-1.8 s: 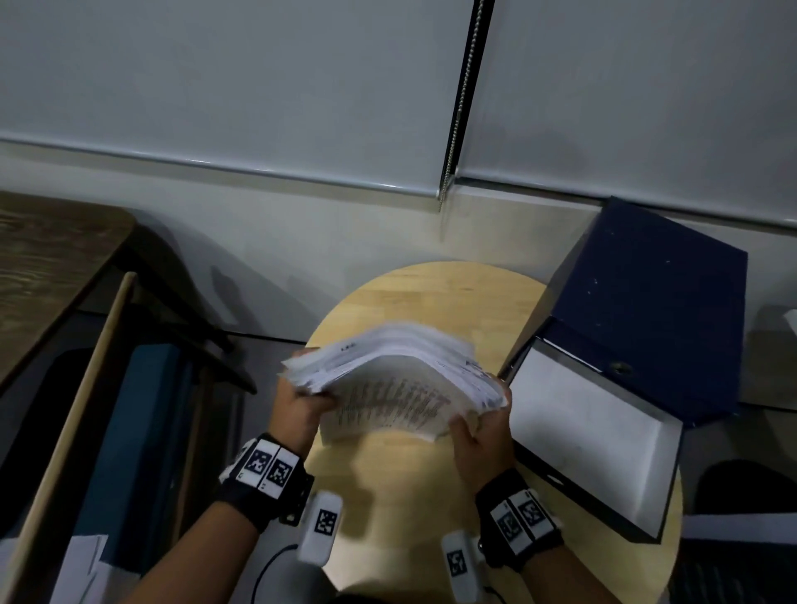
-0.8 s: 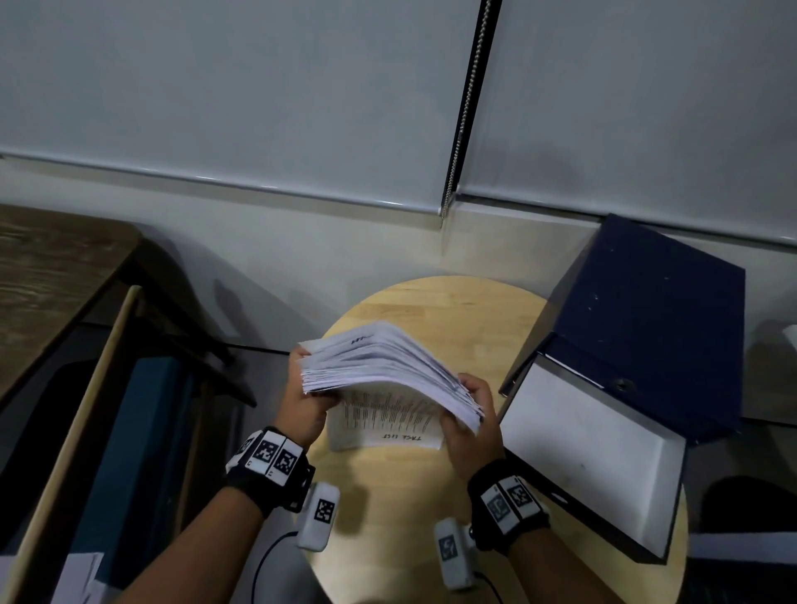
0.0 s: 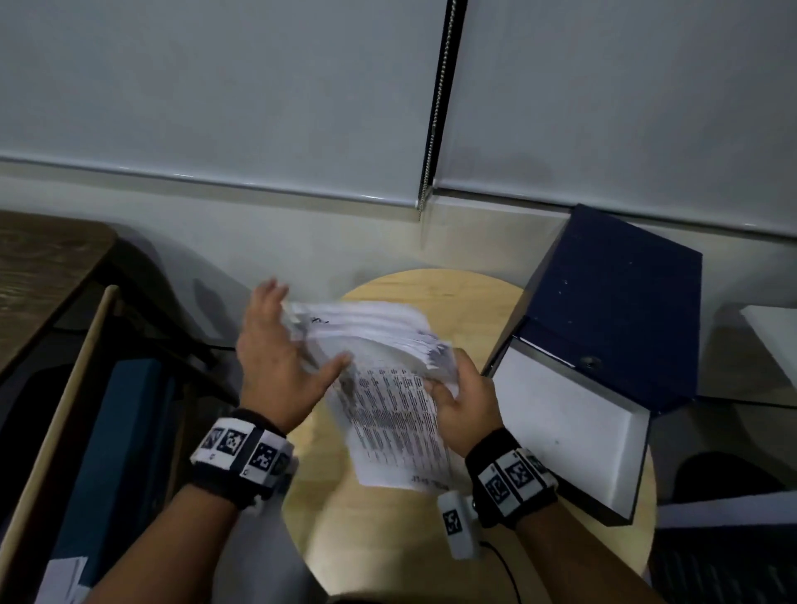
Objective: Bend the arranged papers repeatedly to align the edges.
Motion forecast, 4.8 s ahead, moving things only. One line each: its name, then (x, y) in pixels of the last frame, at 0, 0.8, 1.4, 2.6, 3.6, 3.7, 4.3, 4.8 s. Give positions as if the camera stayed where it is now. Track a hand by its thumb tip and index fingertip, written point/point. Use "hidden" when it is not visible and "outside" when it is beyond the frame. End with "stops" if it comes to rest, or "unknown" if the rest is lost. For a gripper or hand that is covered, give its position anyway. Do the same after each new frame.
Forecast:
stack of printed white papers: (384, 392) (441, 529) (437, 492) (420, 505) (425, 483) (425, 480) (439, 472) (437, 473)
left hand: (349, 358)/(294, 291) (318, 485)/(319, 457) (353, 506)/(340, 499) (322, 467)/(331, 456) (341, 480)/(345, 441) (350, 465)/(349, 441) (346, 411)/(345, 424) (339, 410)/(350, 423)
right hand: (433, 380)/(434, 356) (576, 568)/(574, 493) (566, 523)/(549, 502) (509, 529)/(518, 515) (511, 529)/(529, 506) (512, 522)/(523, 506) (507, 514)/(538, 493) (532, 498)/(533, 489)

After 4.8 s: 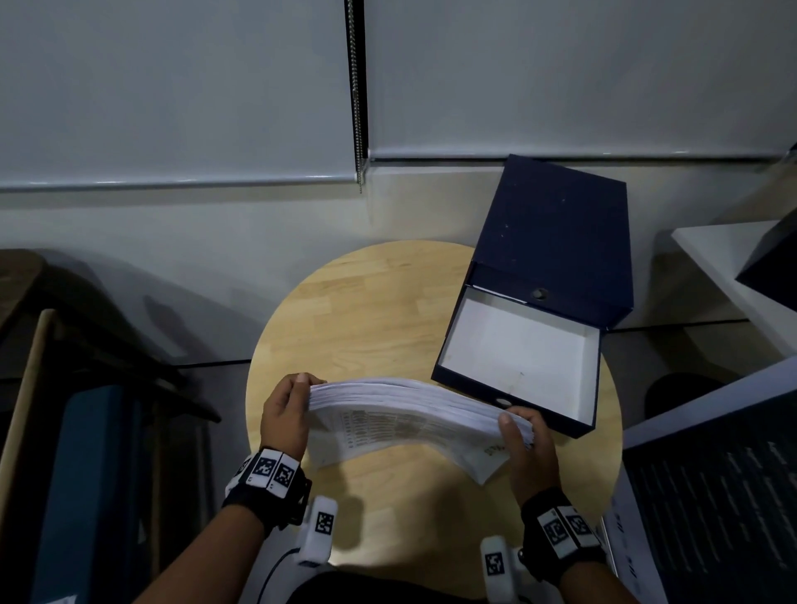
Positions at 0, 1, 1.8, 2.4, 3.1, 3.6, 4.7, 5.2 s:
stack of printed white papers: (411, 417) (408, 408) (401, 402) (380, 375) (373, 379) stops
left hand: (305, 377)/(320, 390) (307, 434)/(312, 375) (394, 322)/(391, 275) (352, 376)/(325, 344) (301, 320)/(309, 337) (299, 321)/(312, 347) (303, 325)/(312, 336) (336, 373)/(309, 343)
right hand: (501, 420)/(502, 414) (496, 452)/(519, 411) (430, 361)/(440, 335) (426, 377)/(445, 345) (440, 336)/(440, 341) (450, 331)/(438, 348) (444, 337)/(434, 342) (415, 368)/(440, 331)

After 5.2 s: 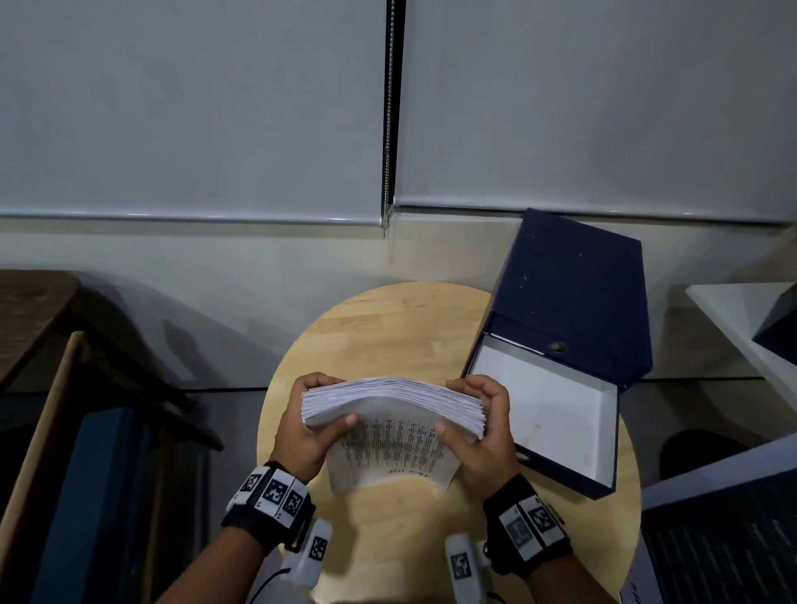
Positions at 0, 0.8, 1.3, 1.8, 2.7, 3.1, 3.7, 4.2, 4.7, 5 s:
left hand: (359, 419)/(332, 386) (356, 405)/(328, 382) (358, 407)/(339, 388) (326, 380)/(336, 385) (344, 421)/(326, 386) (347, 419)/(319, 376) (336, 403)/(316, 383) (346, 397)/(326, 379) (341, 398)/(324, 380) (343, 405)/(339, 387)
right hand: (437, 420)/(463, 383) (441, 414)/(450, 395) (451, 419)/(469, 398) (465, 389)/(464, 399) (454, 441)/(464, 404) (455, 434)/(459, 406) (451, 422)/(461, 398) (452, 424)/(461, 404) (452, 426)/(453, 402) (454, 434)/(451, 407)

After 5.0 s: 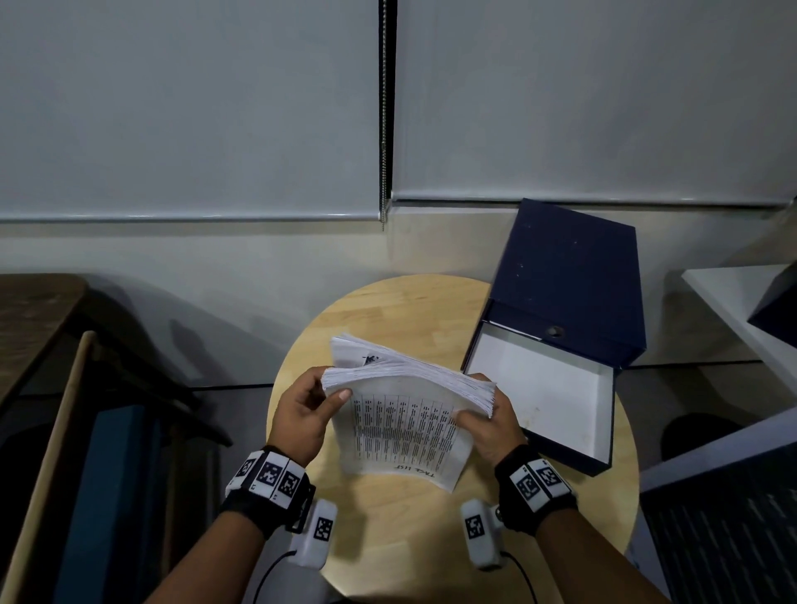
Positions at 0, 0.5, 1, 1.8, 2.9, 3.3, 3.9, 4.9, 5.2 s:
stack of printed white papers: (403, 415) (404, 417) (406, 420) (411, 407) (404, 405) (406, 406) (403, 401) (405, 398) (400, 413)
left hand: (348, 391)/(344, 374) (355, 398)/(358, 374) (354, 396)/(328, 357) (363, 400)/(360, 351) (350, 352)/(353, 359) (344, 349)/(353, 360) (316, 339)/(355, 340) (357, 366)/(350, 352) (382, 375)/(406, 341)
right hand: (455, 416)/(451, 390) (451, 418)/(457, 390) (455, 416)/(449, 393) (462, 414)/(476, 372) (473, 356)/(463, 372) (476, 364)/(466, 368) (477, 357)/(467, 360) (456, 384)/(463, 372) (431, 394)/(434, 337)

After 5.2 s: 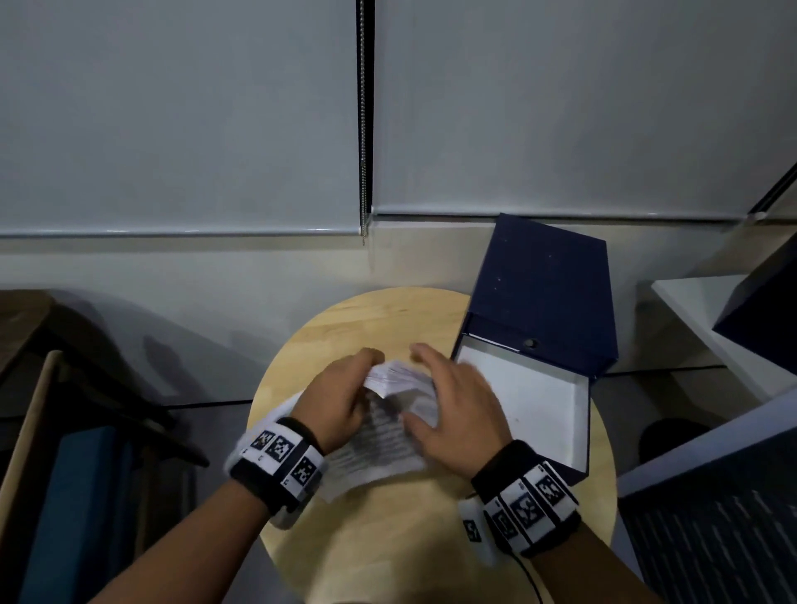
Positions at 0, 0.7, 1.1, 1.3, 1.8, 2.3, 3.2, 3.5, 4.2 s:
stack of printed white papers: (377, 430) (408, 463) (391, 460) (395, 462) (394, 463) (394, 461) (398, 464) (392, 445) (380, 437)
left hand: (360, 391)/(383, 357) (326, 420)/(323, 426) (304, 472)/(303, 450) (312, 466)/(306, 455) (305, 426)/(310, 434) (326, 443)/(310, 428) (386, 409)/(390, 396) (352, 405)/(343, 386) (342, 416)/(330, 394)
right hand: (407, 410)/(410, 353) (496, 439)/(503, 423) (464, 485)/(465, 475) (473, 487)/(482, 468) (489, 455)/(486, 461) (471, 457)/(486, 451) (430, 400)/(412, 372) (457, 410)/(511, 349) (418, 427)/(443, 404)

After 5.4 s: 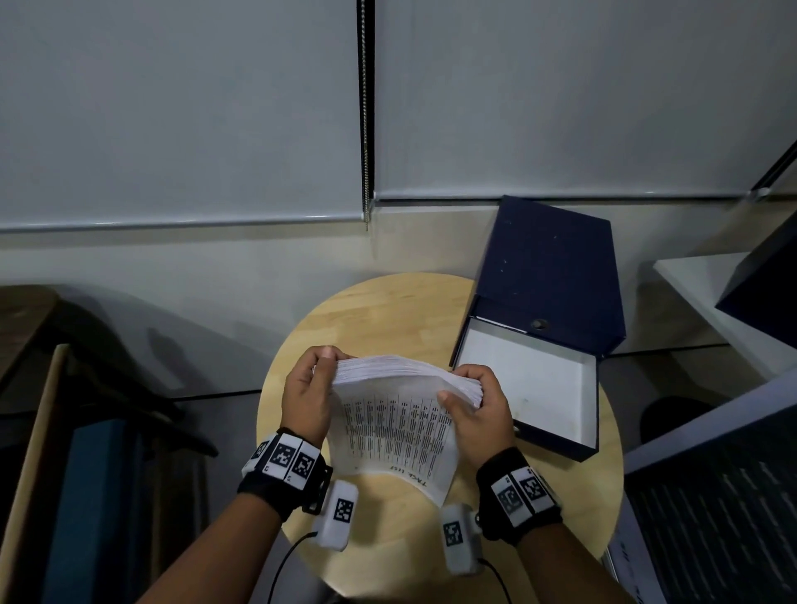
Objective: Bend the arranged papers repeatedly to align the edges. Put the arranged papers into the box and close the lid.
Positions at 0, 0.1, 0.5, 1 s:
stack of printed white papers: (396, 421) (395, 420) (408, 390) (454, 384)
left hand: (332, 350)/(346, 363) (340, 356)/(345, 355) (359, 427)/(347, 414) (410, 409)/(389, 410)
right hand: (440, 394)/(452, 378) (446, 389)/(457, 375) (473, 341)/(491, 322) (481, 459)/(489, 426)

